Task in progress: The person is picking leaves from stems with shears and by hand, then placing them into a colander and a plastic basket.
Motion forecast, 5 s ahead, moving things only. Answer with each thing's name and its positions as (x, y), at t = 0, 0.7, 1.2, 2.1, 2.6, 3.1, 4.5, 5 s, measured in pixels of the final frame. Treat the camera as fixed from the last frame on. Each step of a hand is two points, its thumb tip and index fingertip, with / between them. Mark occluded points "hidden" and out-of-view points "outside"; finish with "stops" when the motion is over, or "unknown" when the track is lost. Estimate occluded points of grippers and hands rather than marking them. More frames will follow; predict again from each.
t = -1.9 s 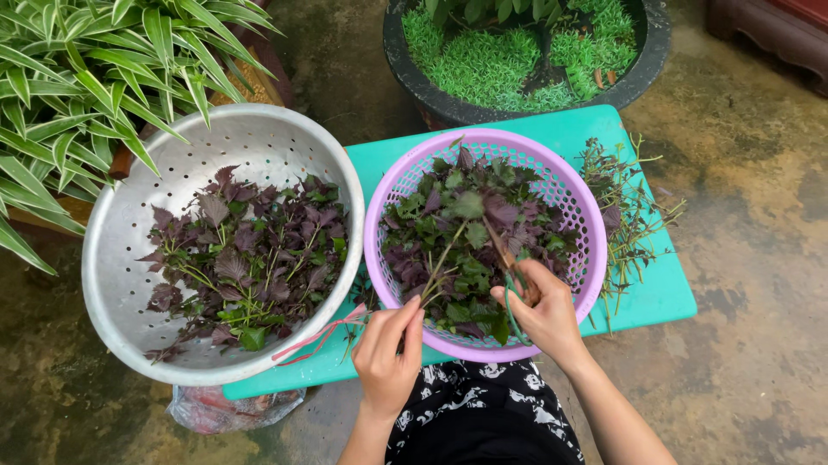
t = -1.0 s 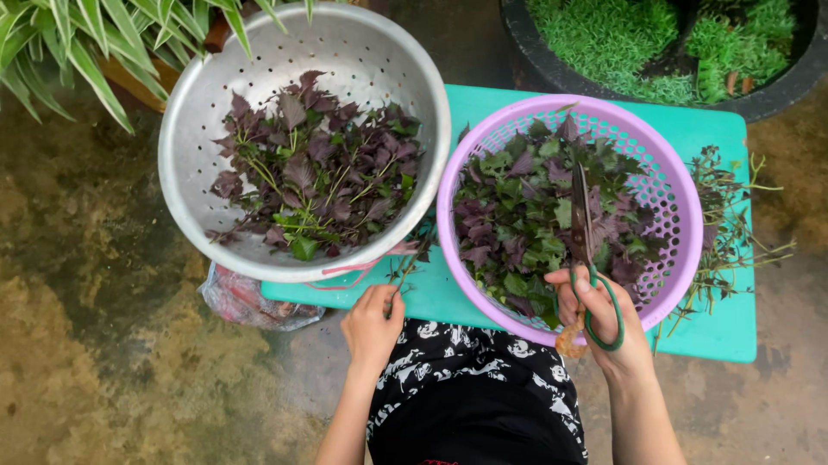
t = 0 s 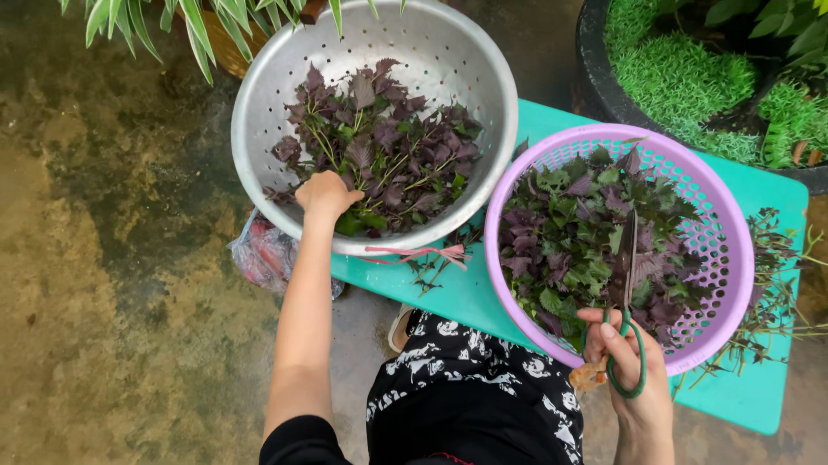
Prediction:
green-handled metal shears: (626, 294) (581, 302) (560, 308) (557, 330) (607, 338) (624, 335) (630, 344) (631, 341)
green and purple perilla sprig: hidden (385, 157) (402, 152) (564, 219) (592, 225) (603, 242) (607, 255) (615, 255)
left hand: (359, 191)/(341, 194) (366, 170)/(370, 171) (417, 206)/(416, 192) (550, 268)/(556, 261) (555, 279)/(564, 271) (568, 293)/(576, 284) (564, 295)/(569, 280) (574, 302)/(577, 292)
right hand: (605, 326)/(588, 320) (569, 334)/(554, 323) (547, 348)/(543, 326) (544, 359)/(536, 334) (593, 381)/(587, 333) (608, 358)/(589, 345) (605, 378)/(667, 355) (606, 362)/(635, 349)

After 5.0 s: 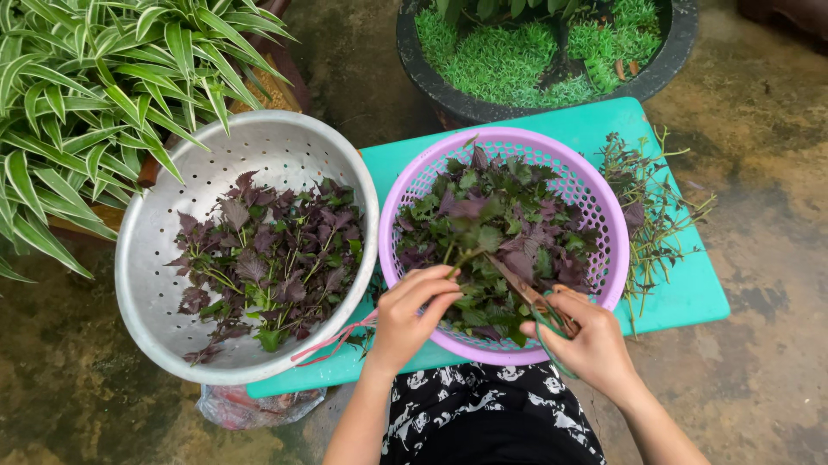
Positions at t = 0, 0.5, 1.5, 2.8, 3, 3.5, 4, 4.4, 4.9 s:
green-handled metal shears: (533, 300) (518, 287) (480, 214) (518, 194) (553, 174) (478, 234) (491, 248) (513, 258) (506, 279)
green and purple perilla sprig: (468, 242) (464, 270) hidden hidden hidden hidden hidden hidden hidden
left hand: (459, 297)/(455, 288) (468, 323)/(465, 311) (392, 318)/(382, 293) (465, 343)/(443, 261) (477, 315)/(475, 294) (452, 316)/(434, 300) (361, 314)/(364, 295) (291, 285)/(282, 282) (162, 271)/(156, 275)
right hand: (522, 329)/(540, 304) (507, 318)/(532, 289) (486, 245)/(494, 211) (563, 229)/(504, 245) (562, 216)/(514, 208) (466, 276)/(459, 246) (476, 301)/(469, 268) (499, 303)/(498, 265) (509, 308)/(496, 282)

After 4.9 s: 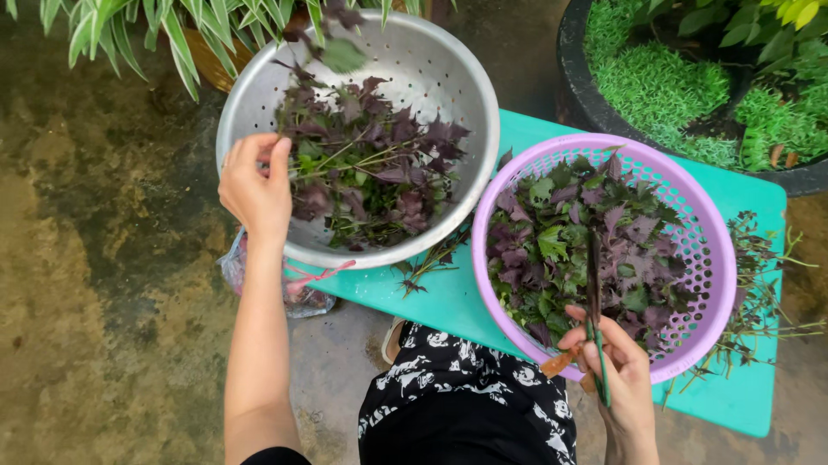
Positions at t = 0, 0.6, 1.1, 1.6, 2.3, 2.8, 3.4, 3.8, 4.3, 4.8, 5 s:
green-handled metal shears: (594, 314) (586, 319) (575, 327) (580, 319) (566, 325) (573, 325) (569, 331) (556, 338) (573, 346) (573, 338) (570, 340)
long purple perilla sprig: (321, 84) (320, 160) (337, 70) (355, 61) (362, 100) hidden hidden hidden hidden hidden hidden
bright green herb sprig: hidden hidden hidden hidden hidden hidden (363, 178) (450, 164) (564, 251) (565, 256) (553, 252)
left hand: (284, 145)/(276, 146) (306, 218)/(298, 212) (278, 145)/(288, 151) (301, 98)/(280, 87) (348, 204)/(341, 181) (348, 159)/(326, 132) (362, 203)/(355, 200) (430, 219)/(436, 206) (511, 282)/(522, 262) (509, 286)/(519, 269) (503, 281)/(512, 261)
right hand: (586, 342)/(578, 311) (579, 347)/(568, 317) (569, 354)/(558, 325) (572, 352)/(563, 324) (560, 357)/(550, 331) (570, 359)/(555, 333) (564, 364)/(551, 337) (552, 370)/(548, 331) (559, 381)/(577, 341) stops

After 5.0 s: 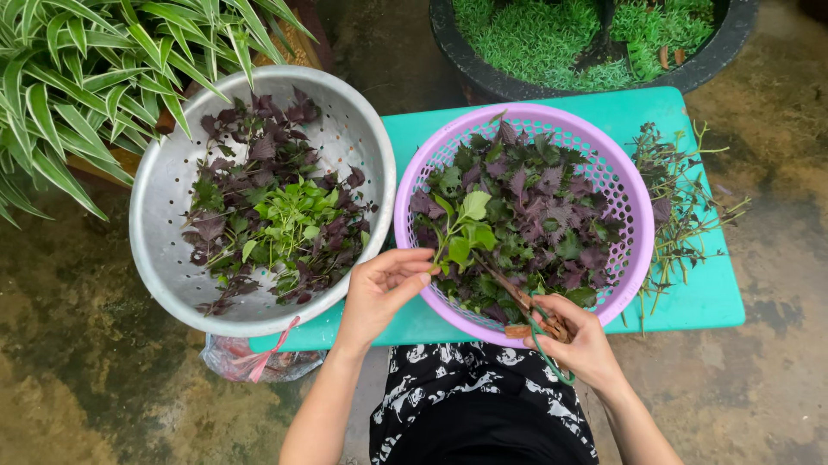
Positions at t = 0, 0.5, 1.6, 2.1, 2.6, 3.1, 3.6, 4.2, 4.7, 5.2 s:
green-handled metal shears: (524, 302) (518, 302) (510, 289) (507, 289) (549, 268) (536, 268) (536, 270) (505, 323) (516, 306) (523, 292)
bright green herb sprig: (461, 232) (481, 247) (449, 257) (437, 259) (386, 303) hidden hidden hidden hidden hidden
bright green herb sprig: hidden hidden hidden hidden hidden (278, 228) (271, 207) (366, 218) (455, 251) hidden
left hand: (427, 278)/(429, 255) (439, 284)/(449, 267) (424, 279)/(435, 262) (417, 274)/(427, 262) (374, 321)/(380, 308) (281, 248)/(276, 245) (276, 245)/(268, 237) (339, 266)/(336, 257) (420, 270)/(422, 260) (332, 299)/(322, 283)
right hand: (529, 341)/(532, 305) (515, 340)/(521, 298) (511, 332)/(525, 294) (516, 319)/(531, 286) (551, 295)/(535, 285) (540, 300)/(527, 288) (538, 300)/(526, 289) (506, 339)/(493, 309) (514, 331)/(514, 312) (525, 319)/(514, 306)

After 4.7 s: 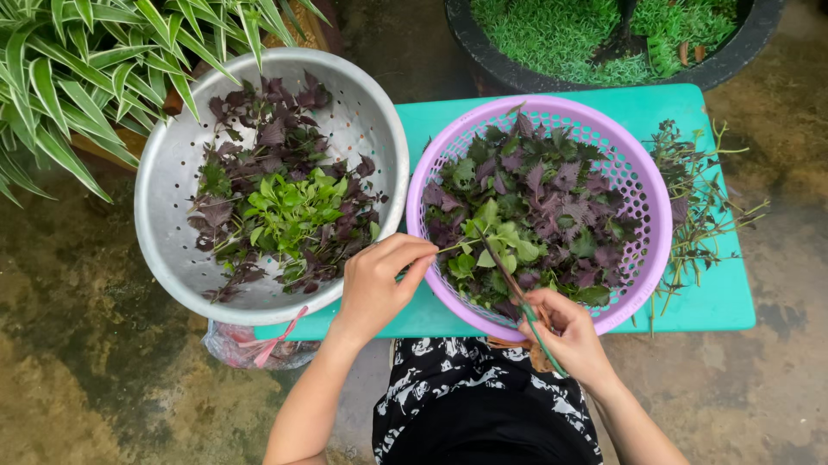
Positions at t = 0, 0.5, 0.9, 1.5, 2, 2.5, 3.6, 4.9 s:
green-handled metal shears: (521, 301) (530, 287) (526, 281) (519, 288) (508, 303) (526, 300) (509, 316) (521, 307)
bright green herb sprig: hidden hidden (279, 221) (283, 174) (443, 209) (450, 217) (451, 220) (455, 258)
left hand: (430, 260)/(432, 251) (337, 286)/(327, 270) (275, 237)/(270, 236) (279, 219)/(275, 215) (407, 259)/(404, 248) (426, 275)/(423, 265) (403, 243)/(401, 236) (434, 265)/(435, 256)
right hand: (519, 326)/(520, 307) (531, 314)/(520, 301) (527, 305)/(516, 296) (523, 315)/(511, 301) (517, 345)/(502, 301) (517, 325)/(518, 301) (518, 359)/(503, 317) (518, 345)/(533, 311)

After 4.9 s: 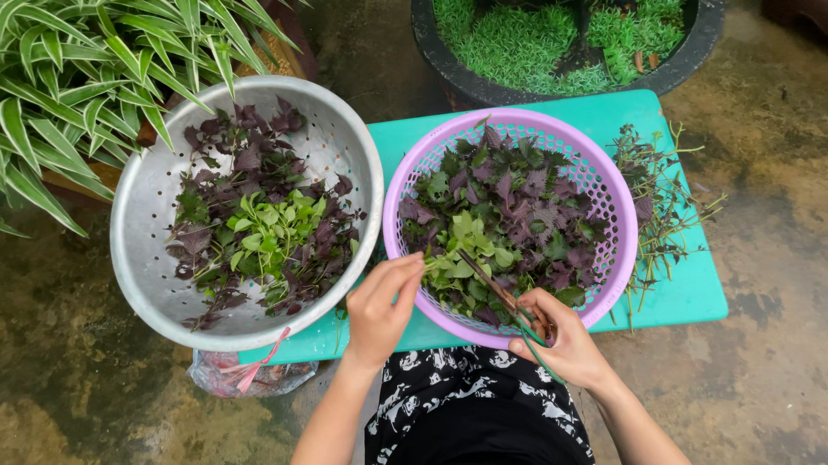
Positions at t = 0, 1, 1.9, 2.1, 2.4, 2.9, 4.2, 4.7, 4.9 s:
green-handled metal shears: (507, 306) (549, 281) (518, 273) (517, 277) (522, 279) (489, 303) (515, 276) (515, 309) (518, 301)
bright green herb sprig: (437, 262) (384, 301) hidden hidden hidden hidden hidden hidden hidden
bright green herb sprig: hidden hidden hidden (268, 227) (266, 194) (413, 223) (460, 226) (466, 239) (466, 246)
left hand: (418, 270)/(418, 262) (367, 314)/(365, 304) (312, 281)/(312, 278) (280, 247)/(260, 240) (265, 242)/(256, 235) (377, 257)/(377, 248) (431, 265)/(427, 254) (417, 275)/(416, 262) (416, 279)/(417, 268)
right hand: (507, 344)/(519, 310) (560, 313)/(534, 294) (525, 305)/(511, 294) (522, 309)/(510, 299) (527, 313)/(515, 301) (484, 348)/(494, 300) (512, 307)/(531, 288) (512, 349)/(505, 306) (511, 335)/(516, 299)

